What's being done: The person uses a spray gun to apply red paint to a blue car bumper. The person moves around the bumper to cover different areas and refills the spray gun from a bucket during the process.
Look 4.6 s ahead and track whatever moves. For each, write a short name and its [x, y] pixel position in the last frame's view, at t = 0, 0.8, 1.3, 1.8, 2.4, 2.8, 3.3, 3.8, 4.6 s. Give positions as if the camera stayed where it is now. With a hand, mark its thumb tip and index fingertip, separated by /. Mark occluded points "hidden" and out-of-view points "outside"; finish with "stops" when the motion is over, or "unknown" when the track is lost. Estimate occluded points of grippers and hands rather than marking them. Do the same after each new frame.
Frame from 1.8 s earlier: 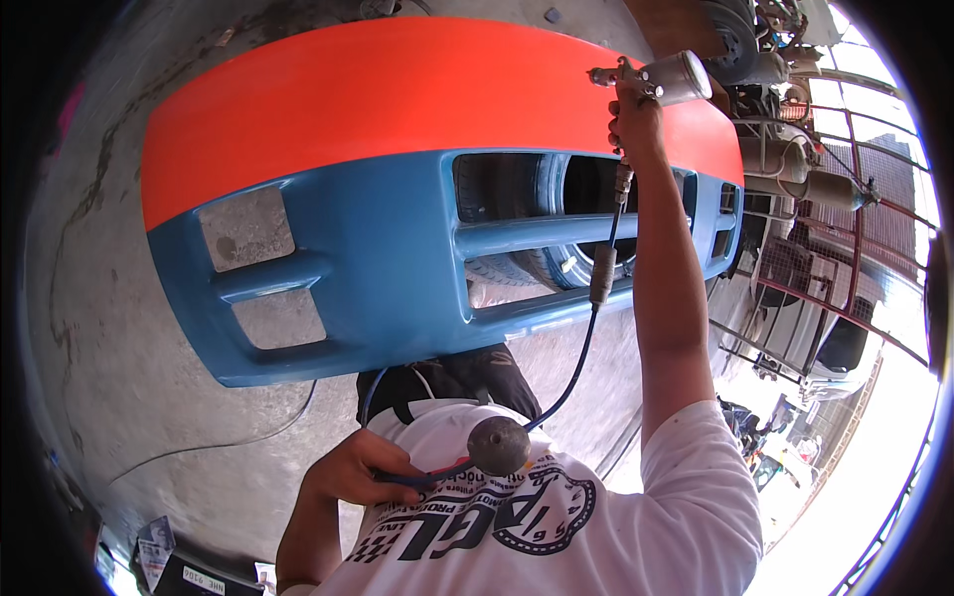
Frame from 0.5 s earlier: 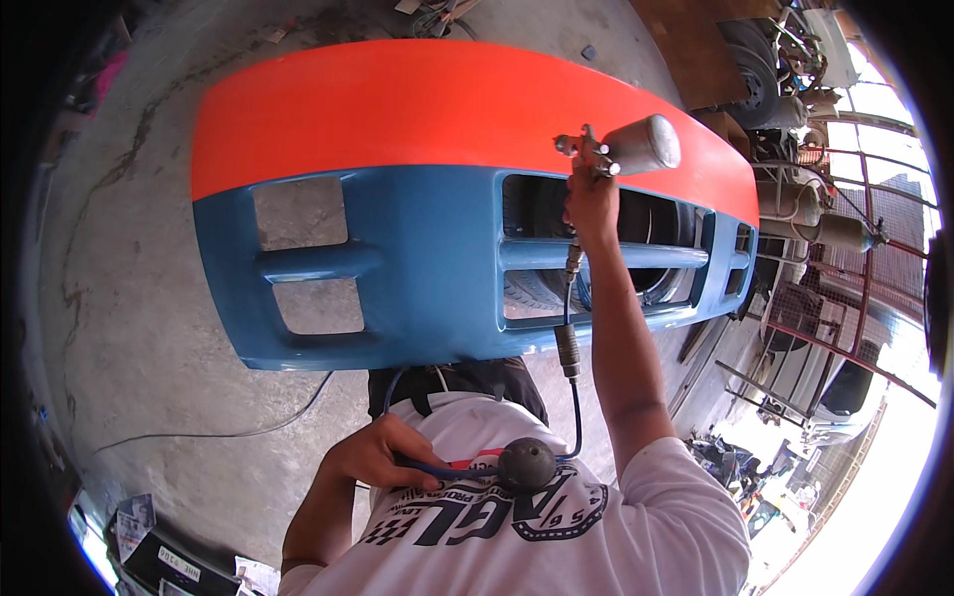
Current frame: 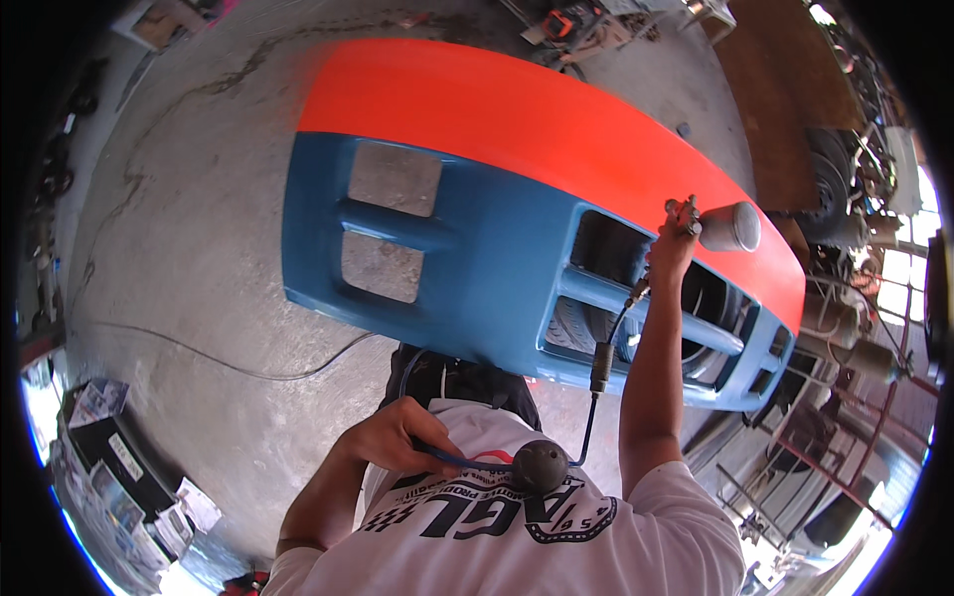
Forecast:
silver spray gun with paint cup: [707, 225] [410, 103] [485, 97] [415, 67] [446, 52] [427, 21] [364, 5] [585, 12] outside
blue air hose with ball filter: [540, 466] [239, 388] [189, 353] [180, 346] [180, 326] [172, 307] [169, 278] [207, 251] [187, 281]
left hand: [446, 472]/[463, 459] [194, 380]/[200, 370] [158, 342]/[166, 338] [151, 335]/[159, 333] [150, 328]/[160, 325] [150, 319]/[156, 314] [146, 305]/[152, 301] [162, 305]/[171, 301] [153, 323]/[162, 321]
right hand: [671, 212]/[671, 210] [372, 123]/[380, 128] [449, 111]/[452, 121] [382, 83]/[390, 80] [413, 69]/[423, 77] [395, 43]/[407, 46] [342, 22]/[349, 28] [540, 26]/[562, 38] [315, 17]/[323, 25]

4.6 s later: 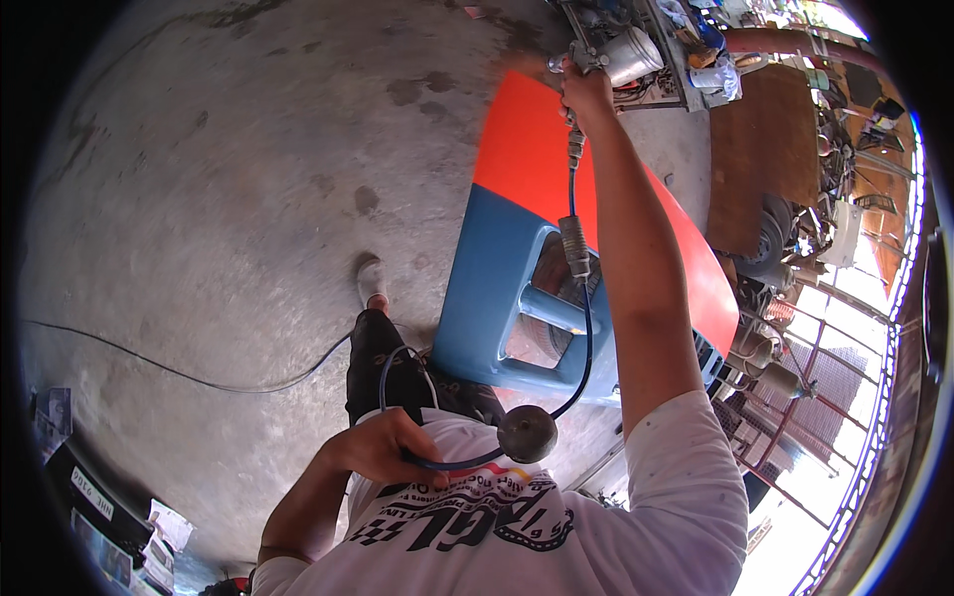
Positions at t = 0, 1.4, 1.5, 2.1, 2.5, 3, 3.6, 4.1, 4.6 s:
silver spray gun with paint cup: [605, 60] [659, 193] [673, 208] [701, 253] [634, 193] [662, 242] [732, 328] [731, 302] [697, 220]
blue air hose with ball filter: [526, 434] [562, 480] [568, 481] [578, 489] [560, 495] [566, 501] [641, 464] [662, 467] [654, 454]
left hand: [438, 485]/[445, 475] [475, 498]/[484, 490] [484, 499]/[491, 490] [501, 508]/[506, 500] [478, 514]/[487, 504] [491, 514]/[502, 504] [606, 489]/[608, 483] [631, 486]/[632, 480] [613, 483]/[614, 476]
right hand: [562, 59]/[562, 74] [625, 189]/[620, 197] [645, 206]/[641, 213] [676, 246]/[672, 241] [600, 191]/[596, 192] [637, 243]/[629, 244] [720, 322]/[713, 322] [717, 298]/[712, 294] [681, 225]/[672, 221]

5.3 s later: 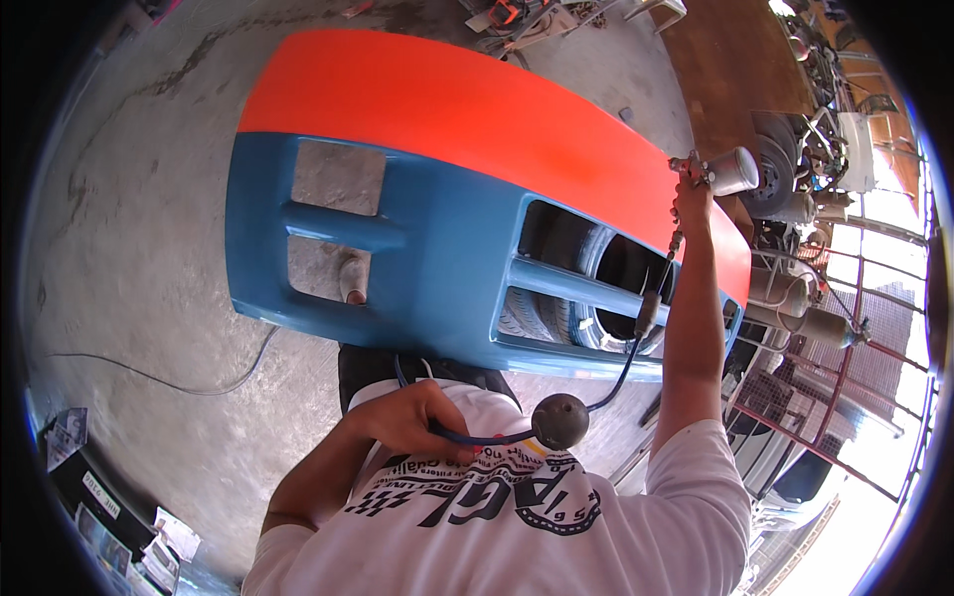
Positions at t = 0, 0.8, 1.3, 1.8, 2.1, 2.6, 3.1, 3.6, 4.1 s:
silver spray gun with paint cup: [713, 173] [566, 57] [654, 80] outside outside [715, 132] [755, 191] [679, 127] [730, 208]
blue air hose with ball filter: [559, 422] [522, 406] [532, 388] [445, 366] [466, 383] [627, 369] [658, 360] [647, 418] [662, 414]
left hand: [462, 460]/[467, 453] [432, 453]/[440, 441] [435, 439]/[442, 431] [371, 432]/[370, 429] [379, 441]/[385, 434] [564, 446]/[583, 416] [621, 438]/[628, 413] [597, 459]/[610, 445] [621, 453]/[630, 441]
right hand: [678, 164]/[674, 168] [537, 63]/[532, 66] [620, 85]/[623, 94] outside/[421, 12] [446, 9]/[449, 22] [688, 133]/[686, 140] [730, 191]/[737, 194] [651, 121]/[645, 123] [707, 202]/[706, 196]

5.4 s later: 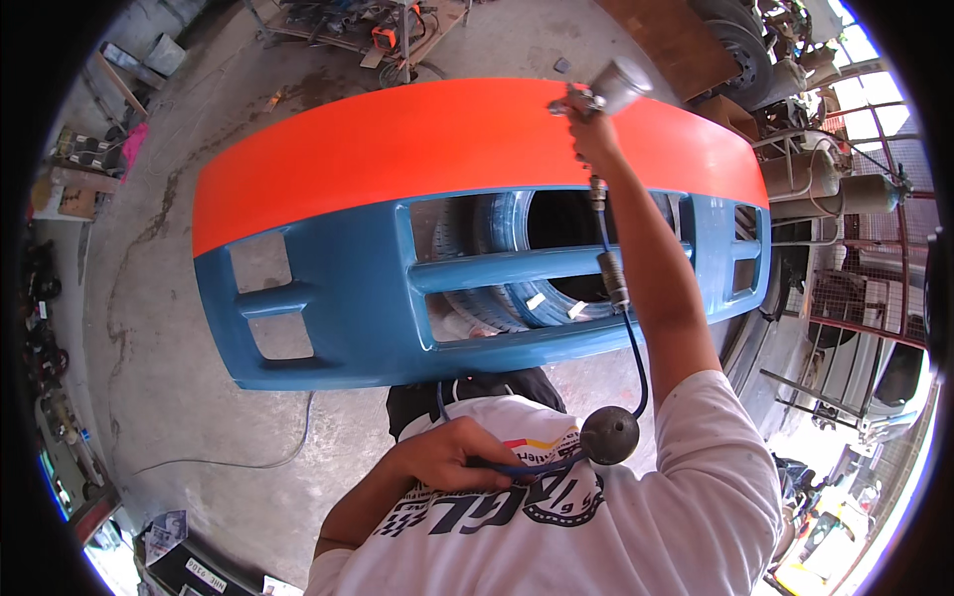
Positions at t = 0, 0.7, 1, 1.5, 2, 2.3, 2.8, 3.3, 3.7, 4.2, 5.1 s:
silver spray gun with paint cup: [602, 95] [350, 112] [235, 150] [236, 161] [580, 110] [705, 146] [730, 146] [703, 122] [782, 161] [787, 158] [792, 151]
blue air hose with ball filter: [608, 435] [446, 474] [326, 462] [349, 471] [611, 461] [728, 422] [744, 403] [753, 379] [804, 339] [807, 319] [807, 286]
left hand: [505, 486]/[529, 472] [372, 502]/[387, 495] [309, 505]/[313, 497] [321, 512]/[328, 506] [505, 491]/[529, 482] [660, 459]/[673, 449] [686, 451]/[697, 439] [730, 422]/[732, 415] [794, 365]/[793, 359] [801, 347]/[800, 340] [808, 320]/[806, 314]
right hand: [565, 110]/[565, 111] [331, 142]/[337, 146] [223, 180]/[229, 183] [227, 190]/[234, 192] [549, 137]/[550, 135] [683, 160]/[680, 159] [708, 157]/[706, 144] [680, 140]/[673, 135] [765, 170]/[763, 159] [774, 162]/[773, 159] [779, 150]/[778, 155]

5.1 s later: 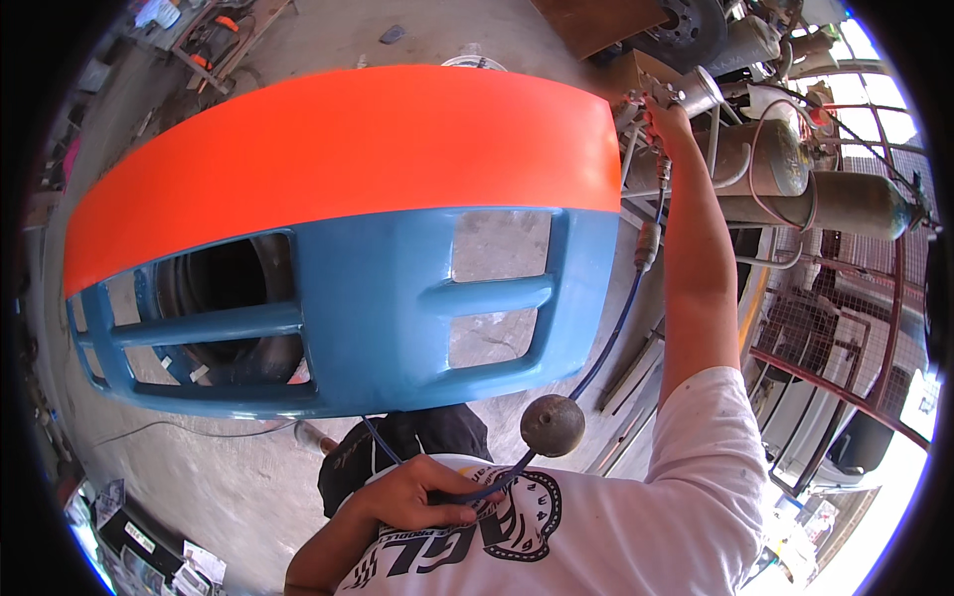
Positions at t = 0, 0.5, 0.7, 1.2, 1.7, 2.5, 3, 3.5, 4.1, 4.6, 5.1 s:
silver spray gun with paint cup: [674, 97] [655, 104] [577, 79] [586, 126] [719, 190] [739, 269] [730, 208] [690, 193] [679, 179] [682, 101] [673, 56]
blue air hose with ball filter: [552, 425] [560, 483] [546, 526] [522, 561] [651, 463] [528, 428] [662, 361] [680, 275] [658, 244] [671, 193] [660, 168]
left hand: [471, 517]/[493, 495] [455, 539]/[479, 521] [435, 562]/[460, 548] [415, 578]/[438, 568] [582, 507]/[585, 491] [514, 446]/[515, 444] [581, 378]/[574, 374] [678, 256]/[675, 256] [676, 256]/[670, 256] [659, 276]/[649, 276] [608, 344]/[602, 343]
right hand: [640, 95]/[641, 106] [615, 109]/[611, 115] [527, 94]/[525, 96] [537, 146]/[539, 141] [687, 192]/[682, 197] [726, 270]/[713, 267] [720, 224]/[709, 216] [686, 207]/[675, 204] [679, 197]/[668, 190] [672, 110]/[662, 111] [674, 87]/[666, 72]

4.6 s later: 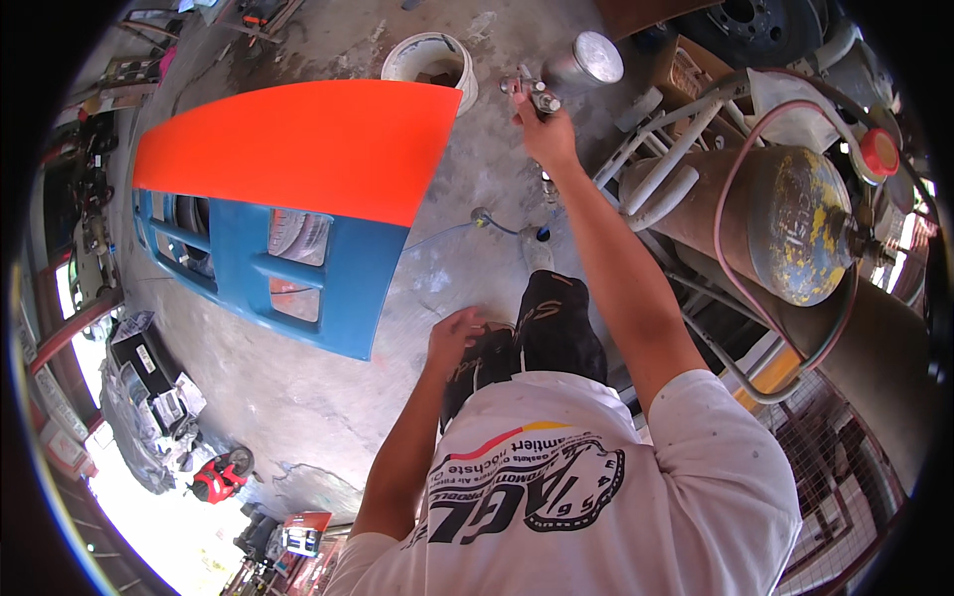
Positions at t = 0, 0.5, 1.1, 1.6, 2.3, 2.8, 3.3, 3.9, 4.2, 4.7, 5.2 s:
silver spray gun with paint cup: [560, 80] [537, 11] outside [354, 14] [392, 25] [448, 30] [354, 20] [229, 36] [247, 34] [202, 57] [158, 77]
blue air hose with ball filter: [480, 218] [480, 182] [438, 21] outside [364, 58] [395, 29] [428, 4] outside outside [270, 4] [186, 56]
left hand: [470, 315]/[476, 310] [429, 356]/[429, 353] [514, 294]/[515, 290] [545, 116]/[558, 131] [592, 82]/[601, 91] [614, 74]/[621, 84] [603, 68]/[608, 73] [537, 2]/[542, 10] [487, 6]/[494, 12] [385, 16]/[392, 22] [333, 11]/[341, 16]
right hand: [514, 96]/[518, 97] [530, 59]/[528, 37] [430, 1]/outside [380, 16]/[367, 24] [432, 17]/[418, 31] [491, 27]/[467, 39] [393, 14]/[375, 26] [250, 34]/[244, 42] [271, 24]/[269, 35] [216, 49]/[214, 58] [167, 72]/[166, 79]

